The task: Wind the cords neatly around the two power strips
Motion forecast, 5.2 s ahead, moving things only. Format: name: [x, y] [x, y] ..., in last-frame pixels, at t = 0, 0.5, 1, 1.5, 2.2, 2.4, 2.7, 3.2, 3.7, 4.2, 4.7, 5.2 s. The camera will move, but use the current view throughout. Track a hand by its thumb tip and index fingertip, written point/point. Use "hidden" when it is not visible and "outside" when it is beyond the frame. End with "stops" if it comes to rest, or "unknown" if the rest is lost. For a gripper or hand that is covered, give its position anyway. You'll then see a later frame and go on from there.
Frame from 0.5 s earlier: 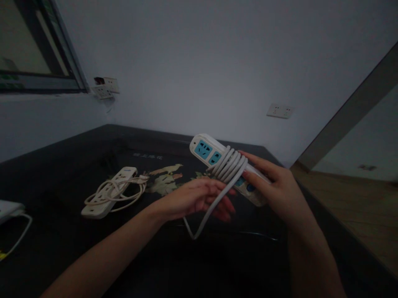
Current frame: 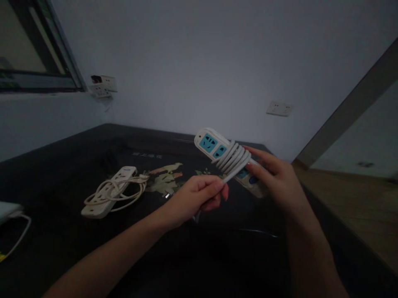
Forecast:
white power strip with blue sockets: [231, 160] [229, 164] [236, 164] [201, 253] [201, 205] [210, 192] [212, 177] [216, 163] [225, 163] [224, 169] [225, 162] [211, 220]
left hand: [228, 182]/[225, 201] [225, 185]/[220, 202] [220, 190]/[214, 207] [209, 217]/[207, 214] [206, 186]/[211, 186] [207, 185]/[214, 183] [207, 177]/[208, 179] [210, 178]/[212, 181] [228, 197]/[224, 217] [218, 207]/[206, 216] [223, 202]/[211, 212] [204, 215]/[203, 216]
right hand: [244, 163]/[241, 149] [243, 165]/[232, 154] [251, 162]/[234, 155] [225, 240]/[201, 191] [224, 211]/[216, 202] [221, 196]/[218, 190] [223, 182]/[224, 179] [226, 171]/[227, 170] [243, 169]/[238, 168] [241, 175]/[235, 174] [239, 166]/[234, 169] [233, 214]/[228, 205]

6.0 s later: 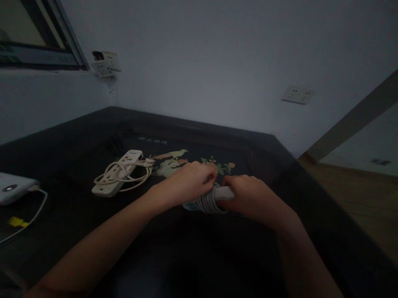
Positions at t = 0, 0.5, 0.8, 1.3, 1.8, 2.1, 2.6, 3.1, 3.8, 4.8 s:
white power strip with blue sockets: [210, 199] [217, 181] [214, 178] [214, 166] [220, 150] [221, 158] [215, 193] [213, 195] [217, 188] [216, 184]
left hand: [212, 181]/[214, 185] [217, 175]/[219, 177] [218, 170]/[221, 172] [222, 167]/[227, 164] [231, 170]/[242, 160] [231, 180]/[234, 149] [234, 199]/[238, 180] [229, 163]/[237, 174] [225, 159]/[229, 168] [216, 152]/[226, 160]
right hand: [222, 197]/[225, 193] [218, 186]/[221, 176] [215, 184]/[218, 174] [222, 169]/[224, 162] [232, 161]/[231, 148] [234, 166]/[229, 151] [232, 180]/[223, 173] [224, 176]/[218, 163] [232, 158]/[225, 153] [227, 156]/[222, 149]

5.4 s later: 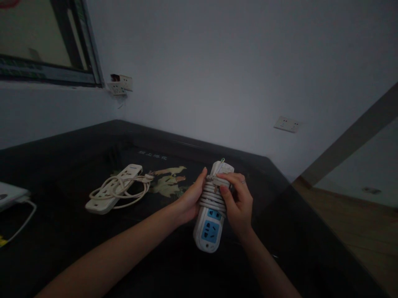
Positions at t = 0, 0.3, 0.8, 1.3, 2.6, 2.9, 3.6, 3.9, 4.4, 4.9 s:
white power strip with blue sockets: [213, 204] [211, 195] [209, 182] [210, 185] [211, 181] [211, 185] [266, 220] [261, 219] stops
left hand: [208, 170]/[222, 183] [202, 164]/[219, 173] [198, 157]/[211, 160] [202, 173]/[217, 156] [210, 171]/[213, 162] [213, 171]/[214, 163] [236, 217]/[239, 216] [238, 221]/[240, 222] [236, 223]/[238, 225] [236, 224]/[238, 225]
right hand: [222, 184]/[217, 178] [226, 179]/[233, 162] [201, 198]/[218, 160] [203, 205]/[215, 163] [203, 196]/[220, 159] [201, 198]/[219, 160] [261, 215]/[267, 204] [254, 219]/[262, 204] [257, 216]/[266, 203] [266, 215]/[269, 205]

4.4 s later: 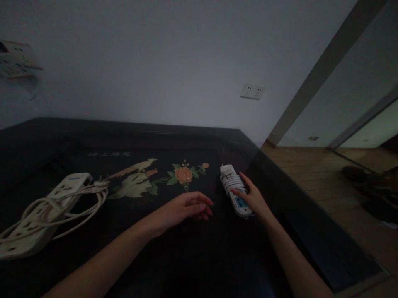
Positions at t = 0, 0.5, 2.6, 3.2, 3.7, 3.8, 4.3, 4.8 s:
white power strip with cream cord: [45, 215] [45, 215] hidden [47, 213] [140, 217] [159, 222] [168, 242] [165, 246]
right hand: [232, 188]/[240, 173] [239, 185]/[242, 174] [70, 277]/[45, 264] [49, 247]/[40, 215] [158, 244]/[134, 225] [177, 248]/[151, 234] outside/[165, 260] [203, 205]/[206, 197]

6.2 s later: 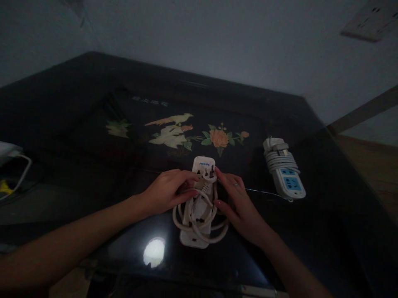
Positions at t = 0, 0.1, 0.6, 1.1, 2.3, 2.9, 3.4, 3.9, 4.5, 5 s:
white power strip with cream cord: [200, 201] [198, 202] [196, 205] [196, 205] [200, 207] [203, 214] [208, 219] [211, 217] [215, 218] [217, 221]
left hand: [197, 190]/[198, 182] [193, 186]/[199, 175] [193, 196]/[209, 177] [187, 196]/[203, 183] [191, 202]/[208, 191] [191, 202]/[209, 199] [192, 200]/[205, 199] [193, 197]/[205, 195] [192, 183]/[204, 182] [227, 157]/[230, 157]
right hand: [216, 198]/[214, 168] [215, 200]/[213, 169] [220, 196]/[214, 183] [184, 223]/[198, 207] [209, 219]/[214, 223] [217, 228]/[221, 231] [289, 196]/[282, 200] [298, 189]/[286, 196] [285, 197]/[279, 205] [285, 204]/[281, 213]

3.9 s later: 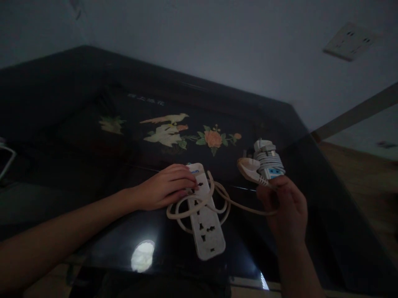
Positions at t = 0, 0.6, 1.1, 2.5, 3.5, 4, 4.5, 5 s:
white power strip with cream cord: [203, 210] [206, 211] [209, 214] [203, 223] [203, 217] [208, 210] [205, 205] [205, 204]
left hand: [187, 192]/[198, 190] [186, 178]/[197, 178] [220, 155]/[223, 155] [205, 184]/[214, 183] [211, 182]/[213, 181] [211, 173]/[214, 174] [210, 170]/[214, 170] [210, 162]/[210, 166]
right hand: [281, 183]/[270, 190] [269, 191]/[264, 199] [270, 197]/[266, 205] [236, 223]/[243, 231] [227, 221]/[228, 217] [239, 203]/[237, 207] [224, 187]/[223, 193] [233, 177]/[227, 173]

